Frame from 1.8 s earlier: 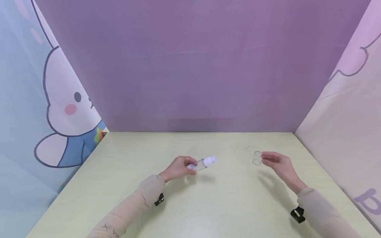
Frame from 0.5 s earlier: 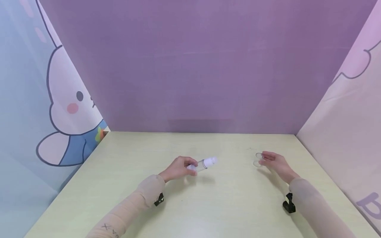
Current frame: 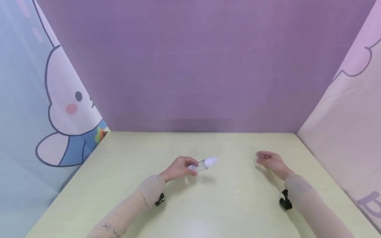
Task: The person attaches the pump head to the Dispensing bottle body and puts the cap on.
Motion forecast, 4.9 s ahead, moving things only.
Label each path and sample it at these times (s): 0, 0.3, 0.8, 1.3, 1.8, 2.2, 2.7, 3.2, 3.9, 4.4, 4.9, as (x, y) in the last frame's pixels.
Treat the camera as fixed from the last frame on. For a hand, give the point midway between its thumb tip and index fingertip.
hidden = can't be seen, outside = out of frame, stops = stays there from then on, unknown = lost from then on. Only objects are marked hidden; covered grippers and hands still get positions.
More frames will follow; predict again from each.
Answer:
clear dispensing bottle with white pump: (203, 165) (203, 165) (203, 165) (203, 164) (203, 164) (204, 164) (206, 162) (206, 162) (208, 162) stops
clear plastic cap: (258, 159) (258, 159) (262, 154) (258, 152) (250, 151) (239, 150) (227, 150) (221, 152) (217, 155) (217, 154) (214, 154)
right hand: (256, 156) (256, 155) (258, 152) (255, 149) (248, 149) (239, 147) (227, 147) (222, 149) (218, 151) (217, 150) (214, 151)

